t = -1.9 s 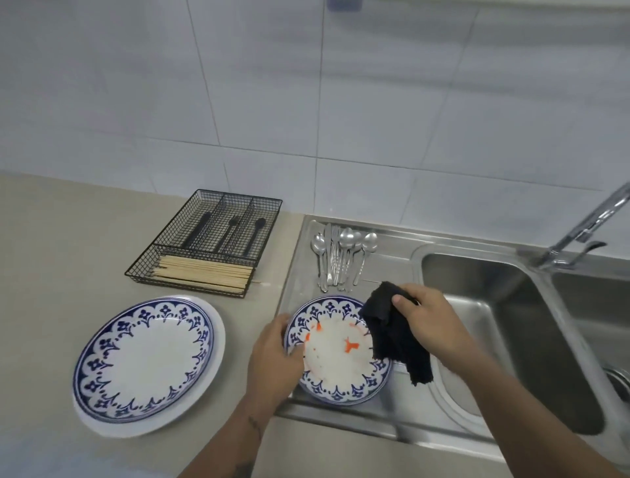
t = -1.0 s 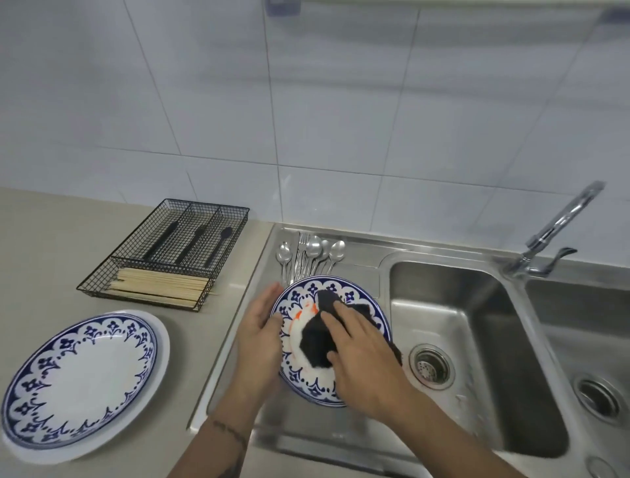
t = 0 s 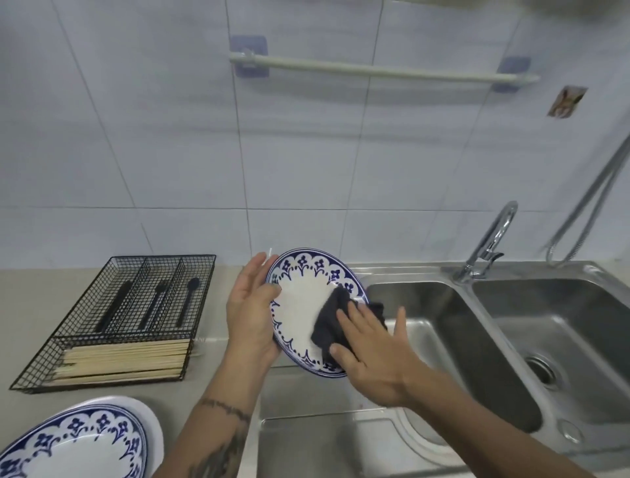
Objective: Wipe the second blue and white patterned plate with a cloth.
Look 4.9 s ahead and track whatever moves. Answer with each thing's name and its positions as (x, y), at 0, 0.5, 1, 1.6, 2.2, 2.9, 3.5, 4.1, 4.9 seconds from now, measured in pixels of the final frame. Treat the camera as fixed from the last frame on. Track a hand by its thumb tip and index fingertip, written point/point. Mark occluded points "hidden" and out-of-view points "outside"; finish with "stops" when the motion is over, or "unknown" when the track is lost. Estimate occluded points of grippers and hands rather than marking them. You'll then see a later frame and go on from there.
blue and white patterned deep plate: (315, 311) (320, 300) (323, 288) (334, 294) (340, 289) (318, 271) (335, 288) (340, 277) (366, 275)
black cloth: (337, 323) (344, 289) (321, 300) (340, 263) (337, 254) (334, 295) (381, 245) (383, 268) (416, 234)
left hand: (280, 293)/(268, 256) (282, 275)/(270, 241) (278, 269)/(265, 233) (301, 261)/(294, 233) (297, 255)/(292, 224) (270, 251)/(261, 237) (302, 246)/(302, 224) (295, 237)/(295, 216) (328, 228)/(329, 197)
right hand: (334, 345)/(339, 306) (336, 314)/(345, 274) (325, 328)/(321, 281) (329, 294)/(338, 254) (329, 286)/(338, 241) (359, 312)/(342, 299) (381, 271)/(366, 241) (373, 303)/(390, 248) (404, 246)/(404, 200)

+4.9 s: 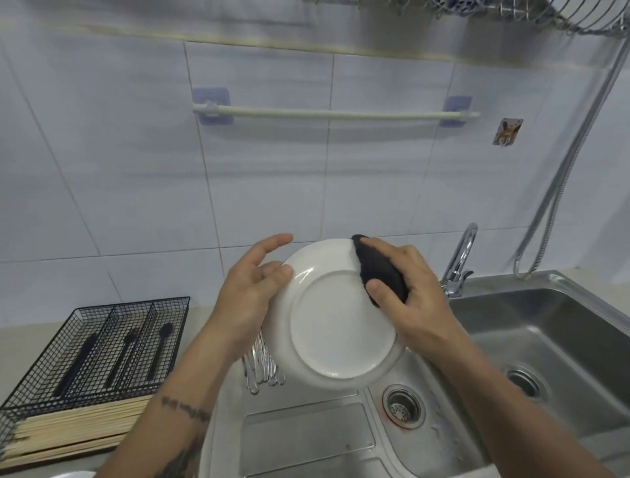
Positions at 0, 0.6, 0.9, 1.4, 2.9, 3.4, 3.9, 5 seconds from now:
blue and white patterned deep plate: (335, 313) (349, 272) (351, 269) (328, 287) (301, 291) (295, 296) (292, 284) (270, 347)
black cloth: (379, 269) (399, 288) (351, 290) (359, 240) (298, 249) (311, 254) (337, 260) (325, 369)
left hand: (295, 269)/(294, 239) (305, 251)/(297, 222) (308, 249)/(301, 224) (294, 262)/(290, 235) (272, 266)/(270, 246) (262, 276)/(255, 250) (256, 265)/(256, 231) (228, 347)/(222, 303)
right hand: (370, 282)/(365, 238) (379, 313)/(407, 271) (334, 330)/(339, 277) (367, 245)/(361, 217) (309, 265)/(297, 228) (320, 259)/(311, 226) (334, 237)/(320, 215) (326, 366)/(306, 350)

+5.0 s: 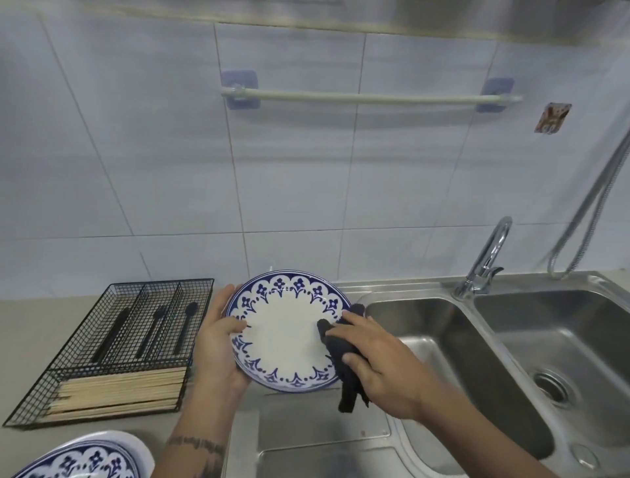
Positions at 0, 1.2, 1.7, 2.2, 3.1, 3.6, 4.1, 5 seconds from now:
blue and white patterned deep plate: (289, 331) outside outside outside outside outside outside outside
black cloth: (344, 357) (167, 464) (164, 470) (154, 469) (154, 476) (244, 450) (263, 425) (263, 425)
blue and white patterned plate: (84, 462) (84, 462) (84, 462) (84, 462) (84, 462) (84, 462) (84, 462) outside
large plain white plate: (141, 453) (141, 453) (141, 453) (141, 453) (141, 453) (141, 453) (141, 453) outside
left hand: (250, 329)/(244, 286) outside outside outside outside outside outside outside
right hand: (345, 354)/(326, 336) outside/(125, 472) outside/(110, 476) outside/(97, 477) outside (197, 451)/(198, 430) (133, 464)/(145, 435) outside/(43, 444)

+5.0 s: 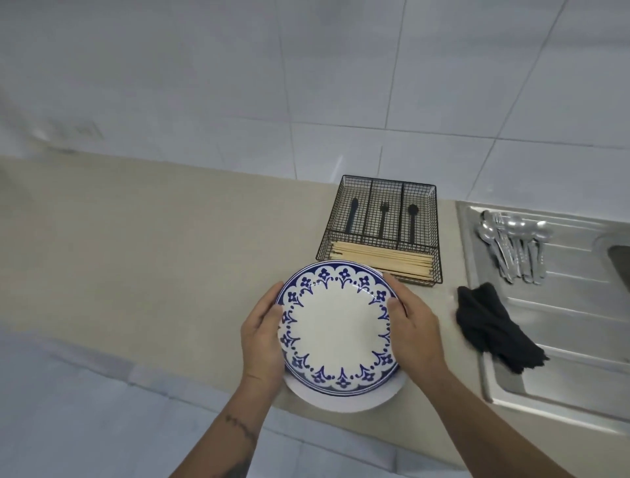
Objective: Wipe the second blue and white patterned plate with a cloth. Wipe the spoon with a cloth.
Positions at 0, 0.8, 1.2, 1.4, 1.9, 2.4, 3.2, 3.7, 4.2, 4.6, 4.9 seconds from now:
blue and white patterned deep plate: (338, 327) (231, 218) (260, 206) (274, 199) (281, 201) (282, 197) (278, 191) stops
black cloth: (495, 328) (495, 328) (495, 328) (495, 328) (495, 328) (495, 328) (495, 328) (495, 328) (474, 316) (470, 323) (463, 323)
blue and white patterned plate: (340, 392) (227, 262) (253, 245) (266, 235) (274, 236) (276, 232) (273, 224) (274, 211) stops
large plain white plate: (344, 404) (187, 248) (230, 227) (248, 219) (263, 226) (269, 227) (271, 228) (273, 218) stops
left hand: (280, 309)/(284, 287) (190, 196)/(197, 182) (228, 183)/(232, 169) (245, 178)/(250, 165) (252, 182)/(260, 172) (250, 170)/(261, 167) (245, 166)/(251, 155) (298, 207)/(307, 198) (426, 292)/(444, 288) (466, 308)/(480, 301) (462, 307)/(470, 291)
right hand: (394, 298)/(386, 273) (273, 200)/(275, 186) (295, 190)/(300, 181) (304, 184)/(306, 176) (310, 185)/(309, 174) (306, 183)/(305, 172) (297, 184)/(314, 173) (345, 245)/(363, 230) (501, 348)/(505, 324) (537, 349)/(527, 323) (523, 345)/(513, 307)

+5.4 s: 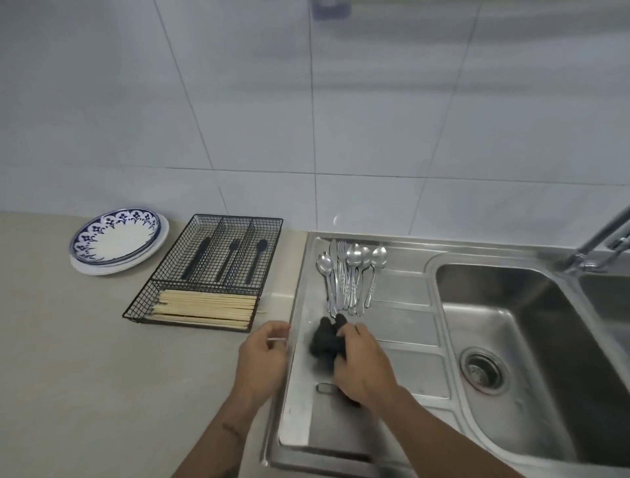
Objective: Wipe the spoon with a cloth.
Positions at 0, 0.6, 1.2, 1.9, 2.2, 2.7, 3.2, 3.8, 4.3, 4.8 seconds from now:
black cloth: (329, 345) (399, 344) (405, 346) (399, 312) (398, 299) (389, 304) (403, 286) (400, 300) (411, 310) (397, 307)
metal spoon: (327, 279) (328, 267) (329, 282) (399, 326) (383, 306) (381, 301) (379, 295) (380, 304) (364, 318) (358, 290)
left hand: (279, 344)/(292, 329) (339, 286)/(333, 276) (328, 293)/(327, 285) (394, 329)/(403, 304) (376, 308)/(385, 290) (373, 305)/(384, 288) (361, 297)/(367, 279) (378, 305)/(384, 307) (365, 311)/(356, 288) (370, 297)/(363, 285)
right hand: (342, 355)/(337, 334) (412, 330)/(404, 316) (419, 327)/(408, 300) (437, 356)/(422, 311) (425, 337)/(410, 298) (411, 332)/(394, 295) (422, 313)/(408, 278) (420, 311)/(400, 285) (428, 319)/(410, 291) (418, 336)/(398, 301)

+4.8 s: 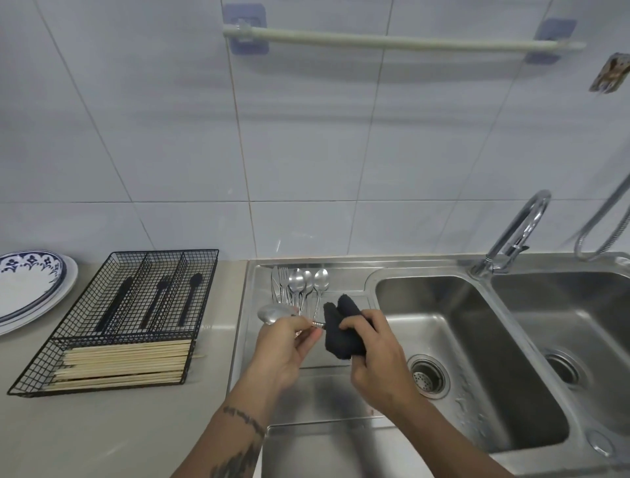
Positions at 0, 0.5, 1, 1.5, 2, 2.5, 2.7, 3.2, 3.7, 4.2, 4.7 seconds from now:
black cloth: (344, 327) (339, 322) (367, 310) (342, 316) (317, 320) (299, 316) (298, 308) (302, 304) (333, 310) (341, 321) (339, 320)
metal spoon: (300, 319) (312, 328) (330, 321) (315, 322) (290, 323) (223, 309) (192, 289) (201, 278) (198, 295) stops
metal spoon: hidden hidden hidden hidden hidden hidden hidden (295, 283) (295, 283) (301, 297) (306, 304)
left hand: (312, 325)/(305, 313) (301, 326)/(305, 313) (311, 326)/(320, 314) (293, 313)/(302, 309) (277, 313)/(284, 314) (204, 296)/(213, 297) (189, 266)/(193, 282) (200, 281)/(200, 279) (296, 302)/(297, 298) (295, 321)/(291, 304) (294, 320)/(294, 307)
right hand: (362, 359)/(340, 326) (360, 352)/(340, 322) (385, 331)/(363, 312) (363, 349)/(347, 311) (341, 362)/(320, 319) (318, 356)/(301, 314) (319, 343)/(301, 305) (317, 337)/(302, 299) (345, 337)/(335, 302) (353, 346)/(343, 311) (353, 343)/(340, 308)

